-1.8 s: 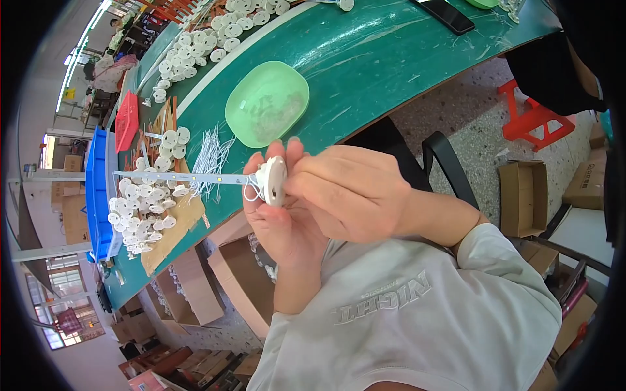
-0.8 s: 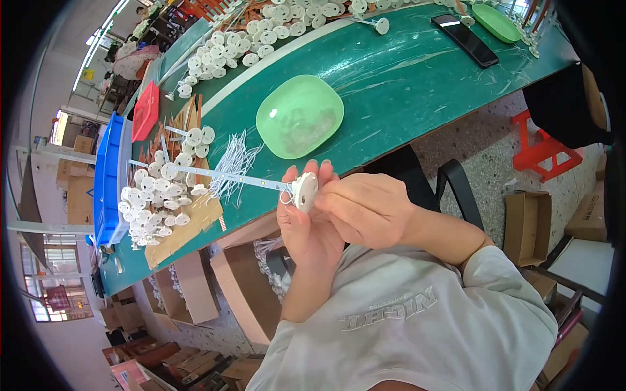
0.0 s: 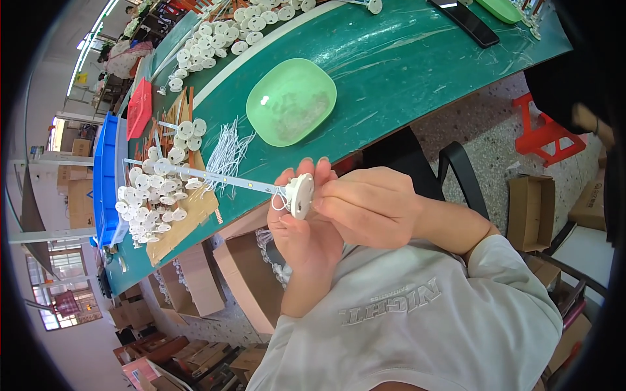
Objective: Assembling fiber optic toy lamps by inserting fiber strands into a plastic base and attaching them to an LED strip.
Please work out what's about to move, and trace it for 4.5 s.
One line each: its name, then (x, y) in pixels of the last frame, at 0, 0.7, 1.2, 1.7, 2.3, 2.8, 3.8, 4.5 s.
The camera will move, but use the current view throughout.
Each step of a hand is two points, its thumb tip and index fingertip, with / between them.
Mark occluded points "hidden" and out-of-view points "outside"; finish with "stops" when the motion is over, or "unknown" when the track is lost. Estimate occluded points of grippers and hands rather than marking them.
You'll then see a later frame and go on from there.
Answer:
LED strip with round white base: hidden hidden hidden hidden (274, 106) (289, 120) (200, 130) (212, 118)
left hand: (277, 233)/(282, 171) (128, 216)/(135, 212) (142, 218)/(127, 211) (218, 181)/(220, 179) (320, 180)/(323, 136) (345, 203)/(338, 172) (244, 174)/(248, 146) (254, 163)/(249, 139)
right hand: (330, 201)/(323, 200) (381, 88)/(381, 87) (359, 28)/(355, 22) outside (344, 184)/(340, 162) (354, 202)/(355, 196) (310, 115)/(299, 107) (303, 93)/(305, 89)

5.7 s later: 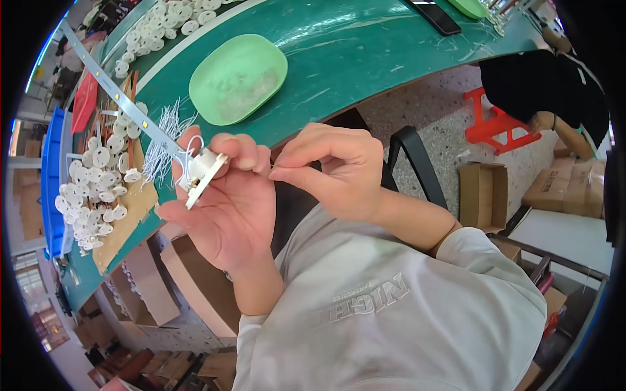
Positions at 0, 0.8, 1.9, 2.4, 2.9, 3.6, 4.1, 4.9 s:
LED strip with round white base: (141, 119) (165, 109) (189, 174) (194, 174) (203, 165) (136, 133) hidden hidden
left hand: (143, 229)/(174, 122) (152, 203)/(191, 131) (226, 194)/(223, 127) (236, 196)/(228, 129) (258, 194)/(243, 127) (250, 161)/(233, 121) (63, 177)/(54, 194) (188, 208)/(187, 205)
right hand: (281, 170)/(285, 161) (293, 179)/(297, 171) (297, 175)/(302, 162) (300, 182)/(304, 163) (300, 183)/(307, 167) (264, 167)/(265, 155) (285, 66)/(295, 55) outside

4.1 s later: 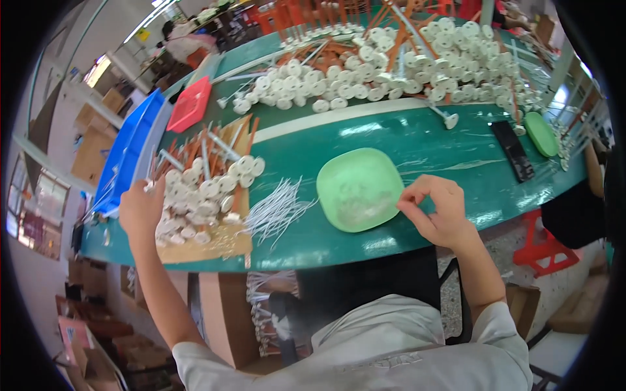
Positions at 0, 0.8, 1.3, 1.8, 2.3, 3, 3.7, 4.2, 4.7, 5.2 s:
LED strip with round white base: hidden hidden (379, 204) (346, 220) (315, 204) (288, 154) (294, 151) (295, 151) (298, 149) (300, 155)
left hand: (162, 177)/(143, 182) (282, 272)/(281, 269) (370, 280)/(383, 251) (375, 310)/(378, 280) (344, 301)/(349, 275) (328, 228)/(322, 206) (331, 229)/(327, 208) (335, 230)/(329, 209) (335, 233)/(329, 210) (313, 196)/(326, 180)
right hand: (403, 202)/(415, 199) (382, 62)/(378, 57) (389, 265)/(397, 256) (391, 303)/(392, 304) (374, 299)/(364, 296) (376, 190)/(370, 186) (374, 187)/(367, 186) (372, 189)/(370, 183) (369, 186)/(368, 181) (368, 202)/(366, 191)

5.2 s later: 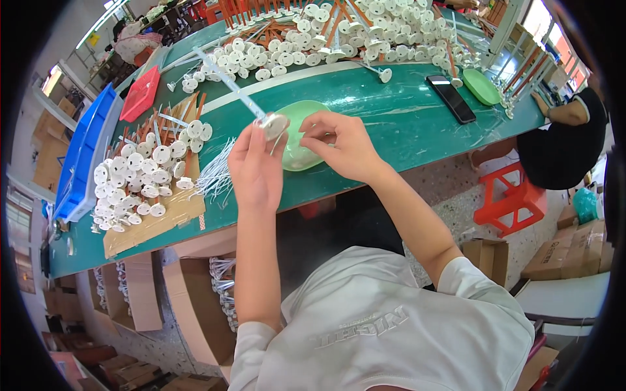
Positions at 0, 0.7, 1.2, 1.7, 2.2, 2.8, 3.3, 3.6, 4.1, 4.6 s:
LED strip with round white base: (244, 97) (310, 155) (305, 152) (301, 179) (311, 183) (174, 161) hidden hidden hidden hidden
left hand: (257, 132)/(268, 119) (270, 214)/(310, 175) (277, 211)/(313, 175) (324, 206)/(315, 163) (343, 217)/(333, 176) (249, 210)/(237, 184) (106, 159)/(97, 160) (149, 188)/(141, 180) (220, 186)/(223, 185) (234, 176)/(232, 180)
right hand: (310, 140)/(306, 131) (354, 221)/(358, 212) (349, 215)/(352, 210) (370, 195)/(374, 192) (365, 203)/(371, 198) (314, 217)/(321, 211) (335, 170)/(343, 169) (356, 79)/(360, 77) (345, 29)/(354, 30) (351, 30)/(354, 26)

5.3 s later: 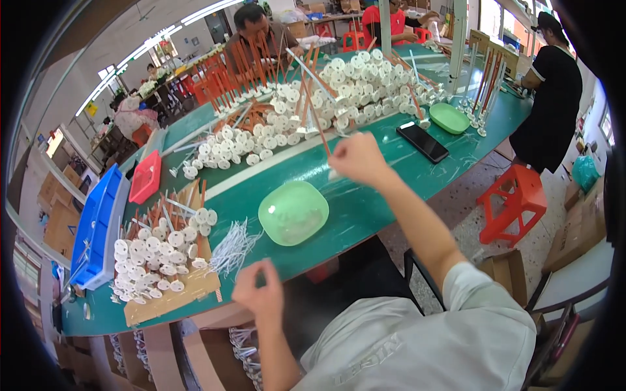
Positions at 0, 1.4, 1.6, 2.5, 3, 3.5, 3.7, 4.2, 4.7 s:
LED strip with round white base: (321, 133) (295, 240) (286, 244) (238, 218) (233, 214) (235, 211) (237, 210) (238, 207) (253, 237)
left hand: (275, 262)/(264, 260) (309, 298)/(321, 274) (309, 299)/(319, 273) (270, 264)/(264, 245) (271, 260)/(265, 241) (268, 254)/(263, 239) (266, 252)/(263, 238) (263, 249)/(262, 237) (249, 279)/(269, 245)
right hand: (332, 160)/(338, 156) (333, 286)/(332, 281) (333, 285)/(330, 282) (303, 212)/(298, 210) (305, 216)/(300, 214) (308, 206)/(302, 200) (305, 205)/(304, 199) (296, 203)/(296, 198) (315, 302)/(309, 293)

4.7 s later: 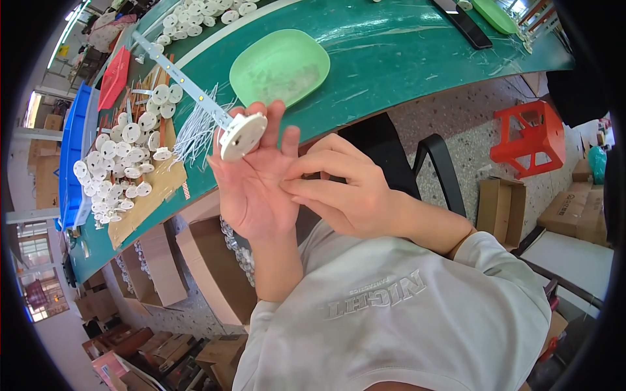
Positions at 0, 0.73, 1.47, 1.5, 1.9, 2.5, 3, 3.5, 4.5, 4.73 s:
LED strip with round white base: (202, 100) (242, 92) (255, 91) (255, 92) (238, 119) (265, 137) (158, 147) hidden hidden hidden
thin clear fiber strand: hidden (327, 172) (330, 172) (330, 172) (354, 164) (341, 152) hidden hidden hidden hidden
left hand: (199, 168)/(228, 110) (207, 175)/(259, 102) (233, 176)/(276, 110) (229, 177)/(273, 109) (268, 188)/(270, 108) (317, 171)/(293, 122) (279, 168)/(256, 130) (88, 214)/(88, 216) (164, 223)/(166, 214) (246, 180)/(232, 171)
right hand: (301, 197)/(292, 185) (335, 174)/(339, 162) (340, 172)/(343, 164) (339, 172)/(343, 164) (364, 166)/(373, 156) (352, 152)/(356, 144) (313, 156)/(311, 147) (377, 69)/(380, 68) outside (355, 23)/(361, 32)

